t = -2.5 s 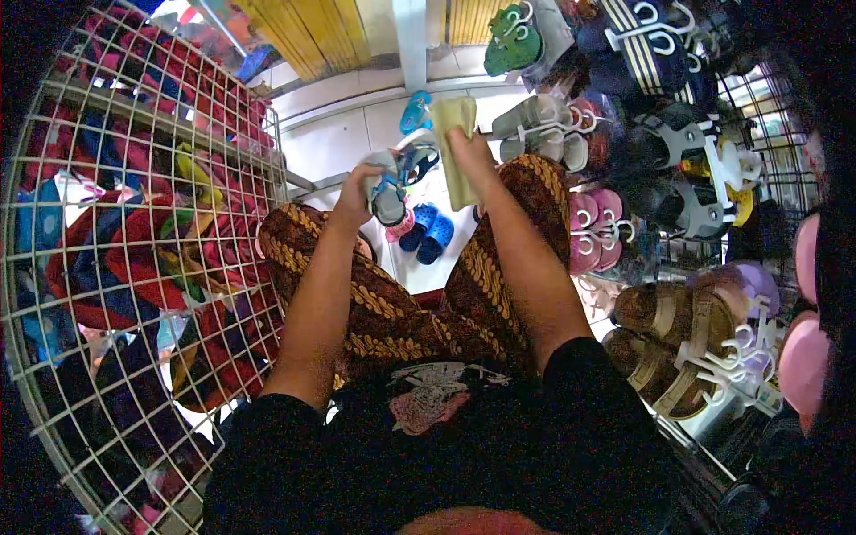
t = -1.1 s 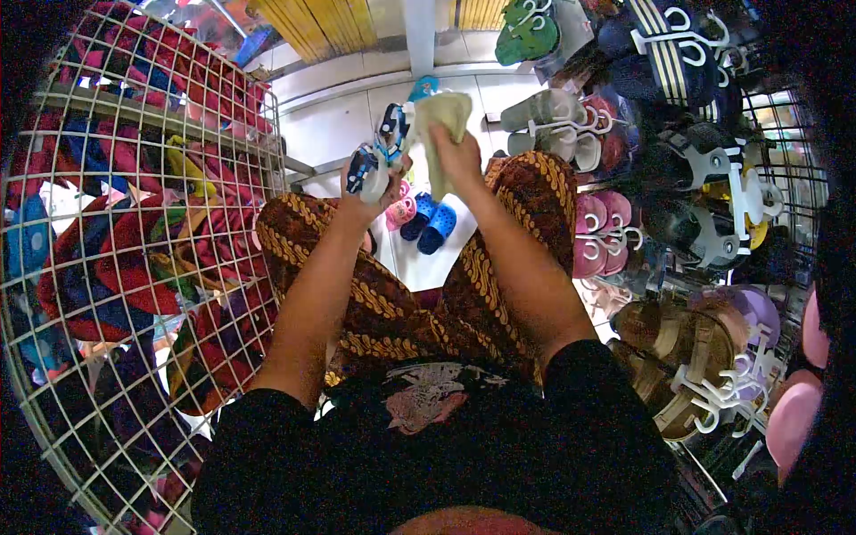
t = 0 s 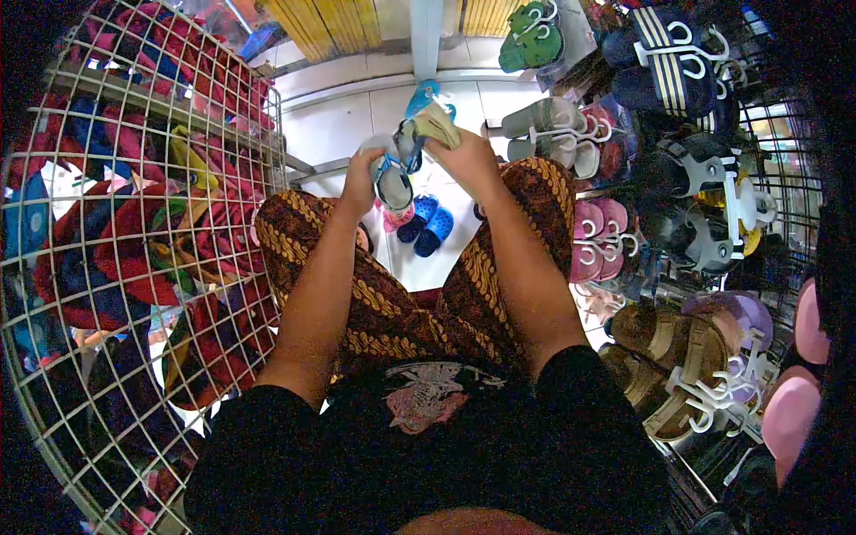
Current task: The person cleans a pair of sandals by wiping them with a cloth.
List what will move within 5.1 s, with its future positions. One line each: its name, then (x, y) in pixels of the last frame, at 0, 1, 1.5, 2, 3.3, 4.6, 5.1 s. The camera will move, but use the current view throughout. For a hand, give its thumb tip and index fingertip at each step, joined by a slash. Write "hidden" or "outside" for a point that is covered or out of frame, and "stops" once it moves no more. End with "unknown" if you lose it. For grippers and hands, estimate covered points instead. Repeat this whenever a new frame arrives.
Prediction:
pair of grey and blue sandals: (396, 169) (402, 177) (404, 146) (380, 156) (401, 170) (398, 182) (405, 188)
folded pale yellow cloth: (439, 130) (445, 148) (446, 154) (443, 167) (442, 150) (451, 165) (452, 141)
left hand: (374, 149)/(385, 141) (383, 151)/(402, 152) (396, 148)/(389, 126) (373, 143)/(383, 132) (392, 147)/(410, 154) (384, 146)/(409, 172) (400, 152)/(416, 175)
right hand: (432, 138)/(448, 136) (453, 112)/(430, 126) (460, 113)/(435, 121) (428, 137)/(415, 150) (427, 139)/(431, 124) (433, 156)/(437, 144) (440, 134)/(452, 125)

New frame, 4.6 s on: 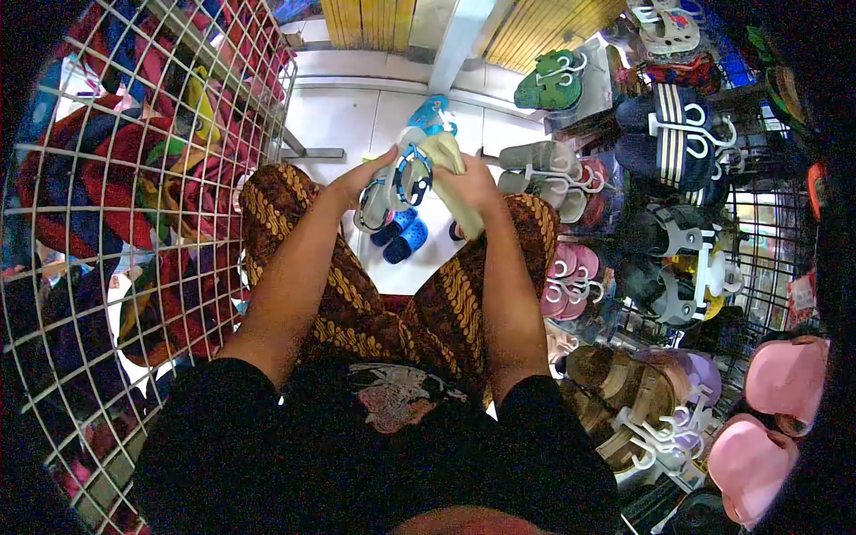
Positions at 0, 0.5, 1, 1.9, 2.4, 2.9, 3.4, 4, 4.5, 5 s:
folded pale yellow cloth: (451, 181) (458, 159) (463, 145) (468, 160) (447, 162) (464, 178) (442, 178) (432, 180) stops
left hand: (393, 147)/(407, 178) (406, 156)/(413, 182) (410, 161)/(420, 188) (412, 178)/(418, 181) (417, 192)/(416, 185) (412, 186)/(397, 164) (415, 180)/(400, 163) (402, 189)/(388, 157) stops
right hand: (436, 168)/(442, 157) (449, 149)/(461, 143) (460, 150)/(473, 147) (451, 163)/(446, 151) (445, 164)/(456, 147) (457, 148)/(460, 149) (428, 157)/(448, 155) (418, 168)/(432, 163) stops

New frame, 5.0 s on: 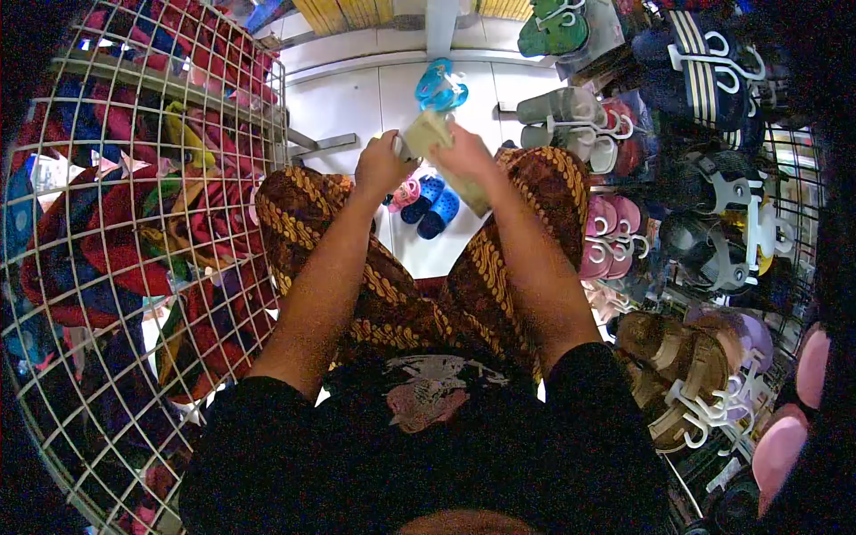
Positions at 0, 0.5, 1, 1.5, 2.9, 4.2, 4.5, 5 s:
folded pale yellow cloth: (441, 151) (457, 143) (449, 151) (442, 161) (461, 149) (443, 164) (447, 174) (441, 166)
left hand: (415, 163)/(396, 133) (417, 172)/(402, 140) (418, 173)/(403, 144) (419, 172)/(404, 143) (411, 130)/(420, 131) (398, 124)/(391, 115) (381, 115)/(396, 117) (385, 117)/(404, 118)
right hand: (430, 147)/(444, 129) (445, 136)/(465, 125) (439, 146)/(455, 133) (433, 154)/(446, 137) (458, 113)/(440, 116) (429, 138)/(426, 132) (434, 157)/(420, 147) (428, 133)/(422, 132)

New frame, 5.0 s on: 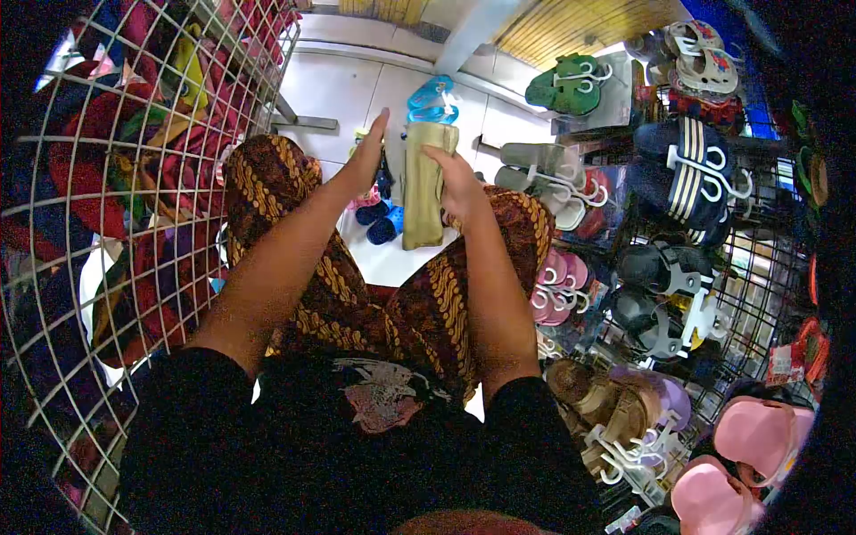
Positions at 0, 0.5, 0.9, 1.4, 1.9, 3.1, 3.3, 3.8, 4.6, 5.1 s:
folded pale yellow cloth: (427, 183) (425, 183) (441, 171) (448, 177) (442, 174) (430, 175) stops
left hand: (390, 119)/(404, 126) (376, 111)/(400, 129) (379, 113)/(399, 127) (367, 102)/(399, 124) (373, 118)/(401, 133) (389, 125)/(389, 124) (389, 125)/(384, 120) (405, 132)/(386, 130) stops
right hand: (427, 149)/(419, 146) (416, 154)/(417, 153) (427, 141)/(440, 148) (461, 133)/(440, 142) (434, 141)/(432, 151) (427, 143)/(421, 145) (425, 148)/(416, 150) (412, 160)/(412, 154) (421, 147)/(438, 142) (417, 146)/(440, 148)

